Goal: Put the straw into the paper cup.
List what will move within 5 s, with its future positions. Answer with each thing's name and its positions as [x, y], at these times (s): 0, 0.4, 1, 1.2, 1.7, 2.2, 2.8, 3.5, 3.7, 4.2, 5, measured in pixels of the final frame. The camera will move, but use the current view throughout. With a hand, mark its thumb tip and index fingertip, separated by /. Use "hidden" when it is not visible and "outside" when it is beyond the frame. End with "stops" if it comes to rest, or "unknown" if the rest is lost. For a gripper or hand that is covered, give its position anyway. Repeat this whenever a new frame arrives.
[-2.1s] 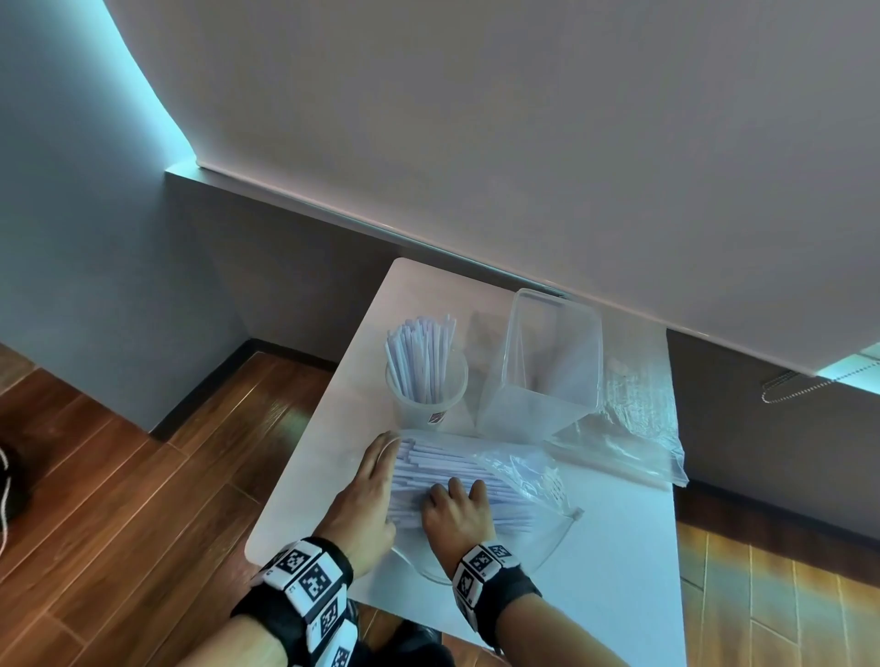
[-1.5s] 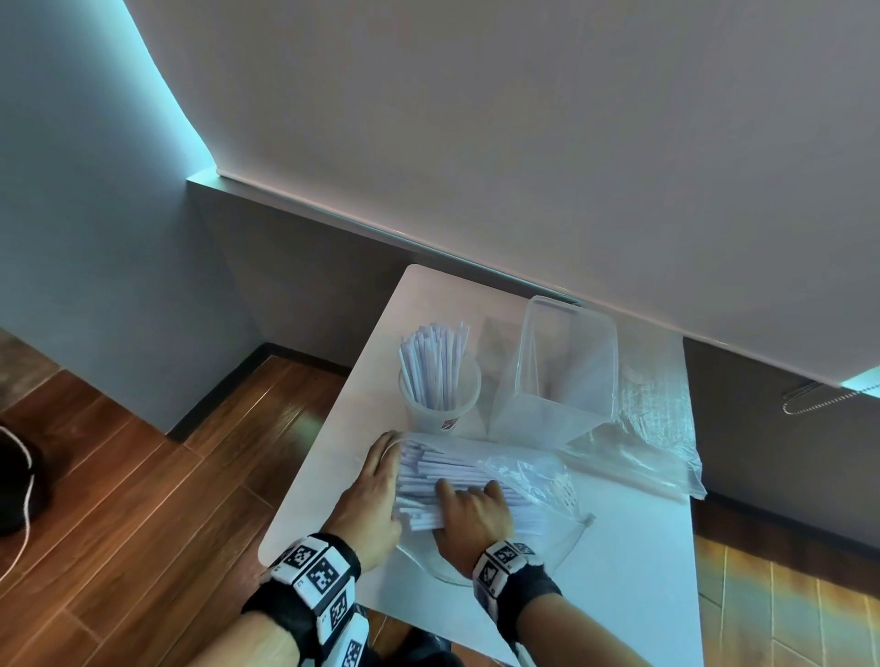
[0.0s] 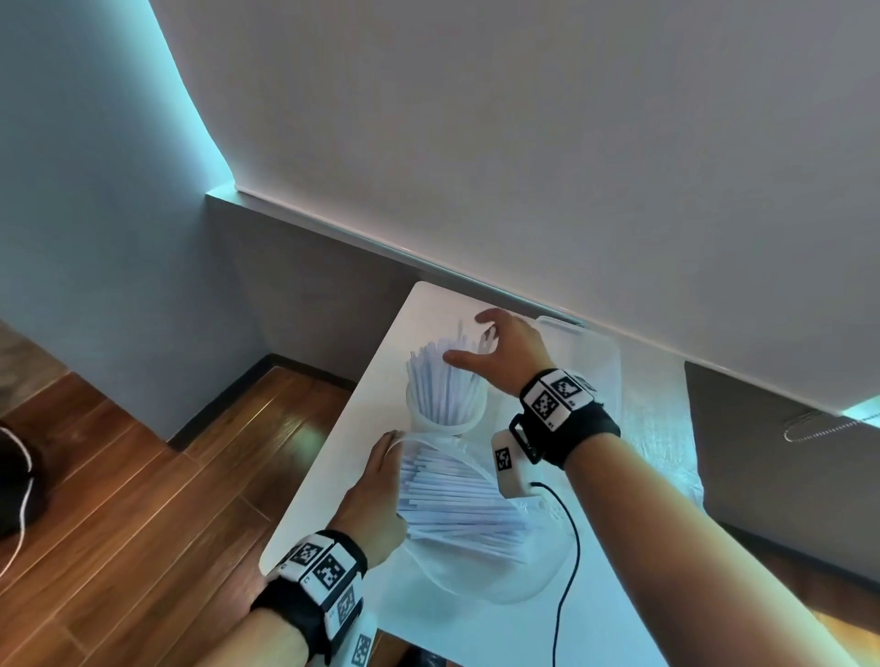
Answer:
bunch of white wrapped straws: hidden hidden hidden hidden hidden hidden hidden [450, 502] [478, 483] [478, 499] hidden
right hand: [448, 355]/[477, 322] [457, 359]/[459, 324] [447, 519]/[430, 512] [470, 534]/[456, 527] [476, 591]/[458, 557] [460, 579]/[451, 558] [456, 572]/[450, 554] [447, 506]/[464, 524] [443, 476]/[446, 501] [456, 510]/[479, 522] [472, 321]/[504, 281]

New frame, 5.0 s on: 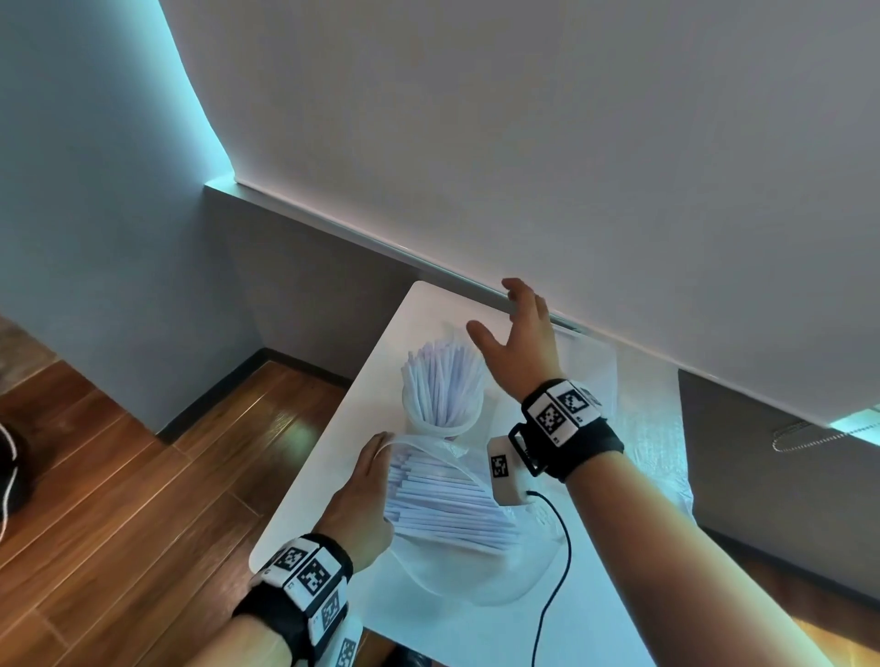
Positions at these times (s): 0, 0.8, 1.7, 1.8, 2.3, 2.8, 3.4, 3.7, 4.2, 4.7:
bunch of white wrapped straws: hidden hidden hidden hidden hidden [441, 529] [458, 491] [461, 506] [529, 335] hidden
right hand: [472, 323]/[504, 285] [455, 394]/[418, 375] [440, 565]/[432, 545] [439, 532]/[429, 520] [435, 583]/[429, 561] [424, 537]/[424, 515] [430, 487]/[446, 509] [442, 512]/[458, 521] [500, 341]/[499, 347] [466, 331]/[494, 293]

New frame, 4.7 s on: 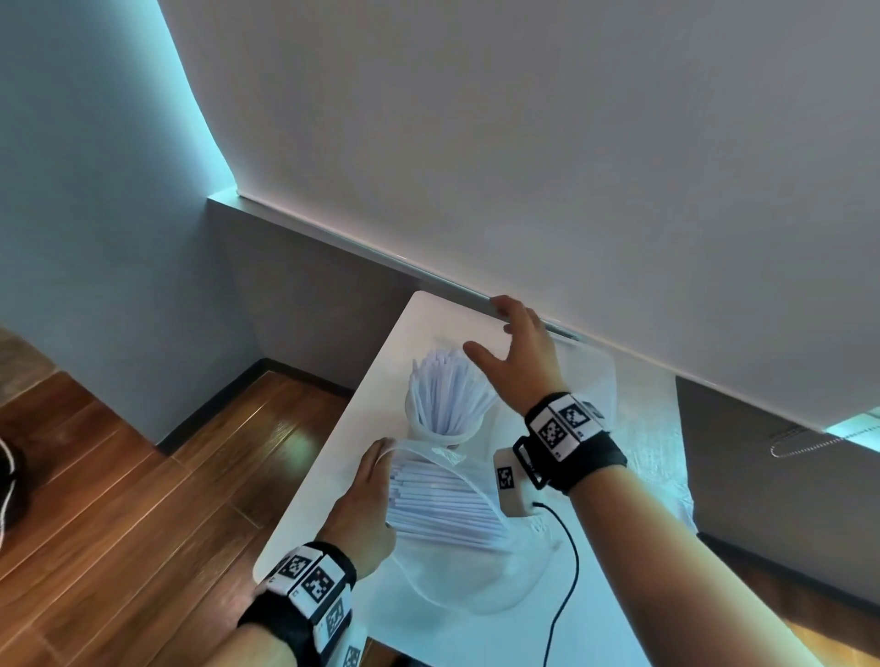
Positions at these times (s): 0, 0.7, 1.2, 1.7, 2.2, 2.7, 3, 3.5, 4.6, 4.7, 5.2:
bunch of white wrapped straws: hidden hidden hidden hidden hidden [431, 518] [430, 502] [467, 502] [488, 366] [477, 380] hidden
left hand: [390, 525]/[393, 434] [391, 527]/[393, 435] [381, 520]/[394, 440] [373, 532]/[386, 451] [371, 529]/[386, 447] [373, 524]/[386, 442] [378, 517]/[385, 434] [386, 516]/[387, 430] stops
right hand: [468, 341]/[495, 304] [434, 384]/[446, 341] [418, 498]/[398, 500] [434, 590]/[423, 562] [424, 529]/[416, 515] [417, 531]/[418, 507] [422, 499]/[432, 509] [442, 494]/[453, 511] [463, 375]/[473, 371] [451, 391]/[465, 369] [452, 369]/[463, 326]

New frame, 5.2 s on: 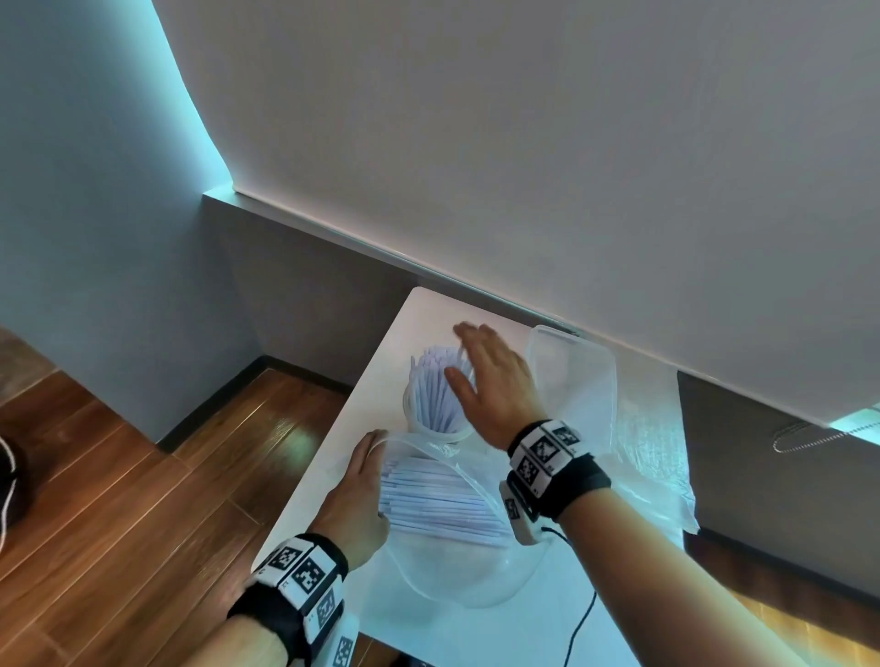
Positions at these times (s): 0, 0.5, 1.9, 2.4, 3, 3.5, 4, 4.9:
bunch of white wrapped straws: hidden hidden hidden hidden hidden [424, 526] [455, 500] [469, 440]
left hand: [389, 516]/[387, 426] [389, 518]/[389, 428] [377, 522]/[388, 438] [377, 529]/[393, 448] [371, 528]/[386, 445] [372, 519]/[379, 436] [385, 524]/[389, 435] [387, 525]/[393, 437]
right hand: [449, 366]/[461, 322] [458, 373]/[455, 354] [448, 566]/[434, 538] [438, 584]/[427, 553] [430, 526]/[420, 514] [428, 521]/[425, 516] [431, 510]/[436, 512] [462, 439]/[459, 430]

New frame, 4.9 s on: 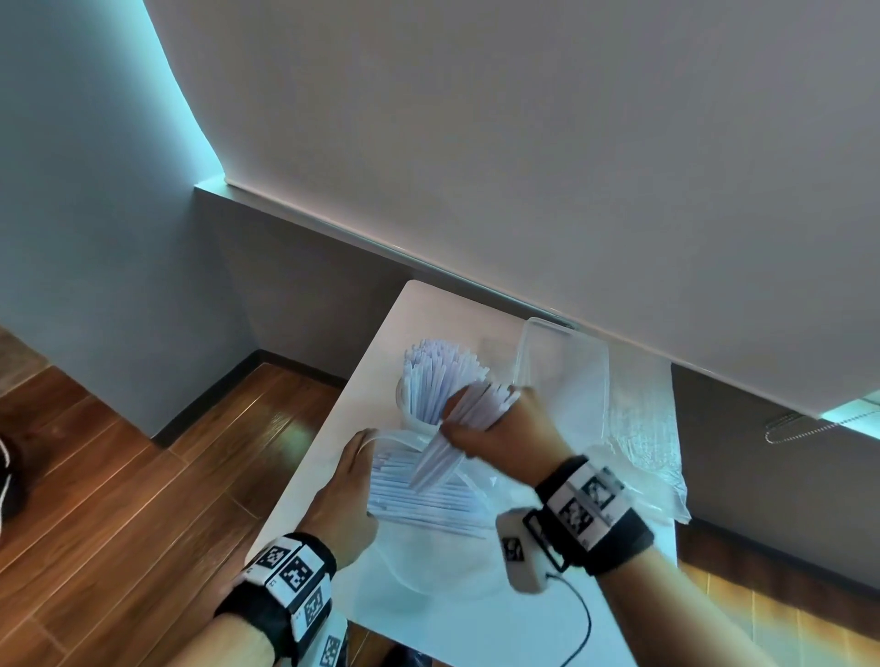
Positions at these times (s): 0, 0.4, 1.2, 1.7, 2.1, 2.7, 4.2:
bunch of white wrapped straws: [461, 432] [469, 353] hidden hidden hidden hidden hidden
left hand: [380, 517]/[386, 430] [383, 520]/[383, 427] [380, 514]/[382, 424] [382, 515]/[382, 423] [384, 514]/[381, 424] [383, 513]/[381, 423] [360, 514]/[374, 431]
right hand: [454, 431]/[450, 422] [457, 351]/[463, 344] [479, 334]/[493, 293] [436, 371]/[446, 328] [408, 406]/[409, 355] [398, 410]/[400, 358] [417, 569]/[415, 535]

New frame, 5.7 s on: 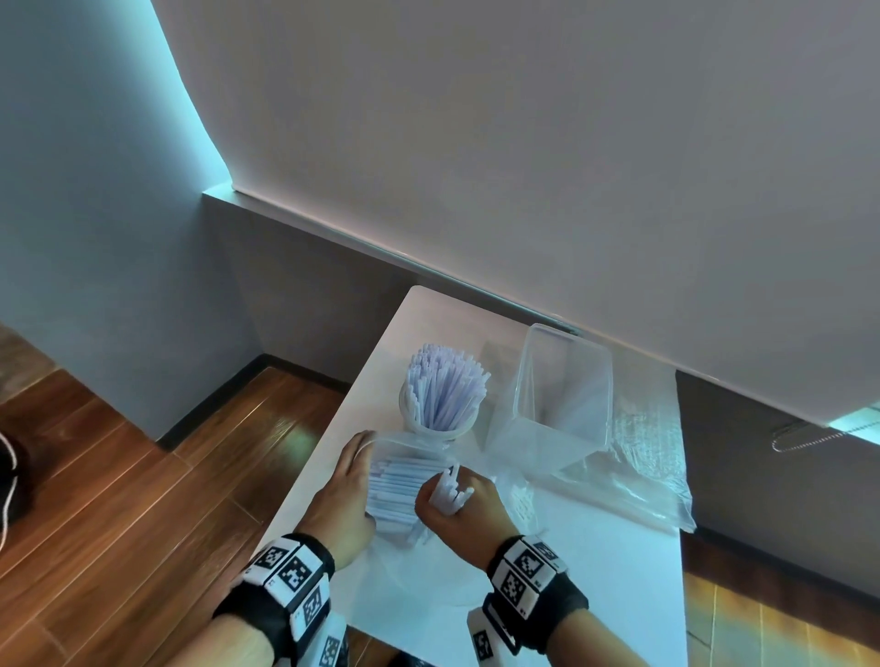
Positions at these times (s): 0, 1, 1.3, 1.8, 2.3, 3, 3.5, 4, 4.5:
bunch of white wrapped straws: [447, 492] [468, 462] [507, 345] [458, 373] hidden hidden hidden hidden hidden
right hand: [428, 503]/[445, 518] [449, 471]/[460, 479] [481, 357]/[483, 364] [450, 342]/[472, 305] [427, 387]/[425, 353] [405, 413]/[407, 358] [425, 523]/[409, 501] [421, 524]/[411, 502] [419, 519]/[411, 501]

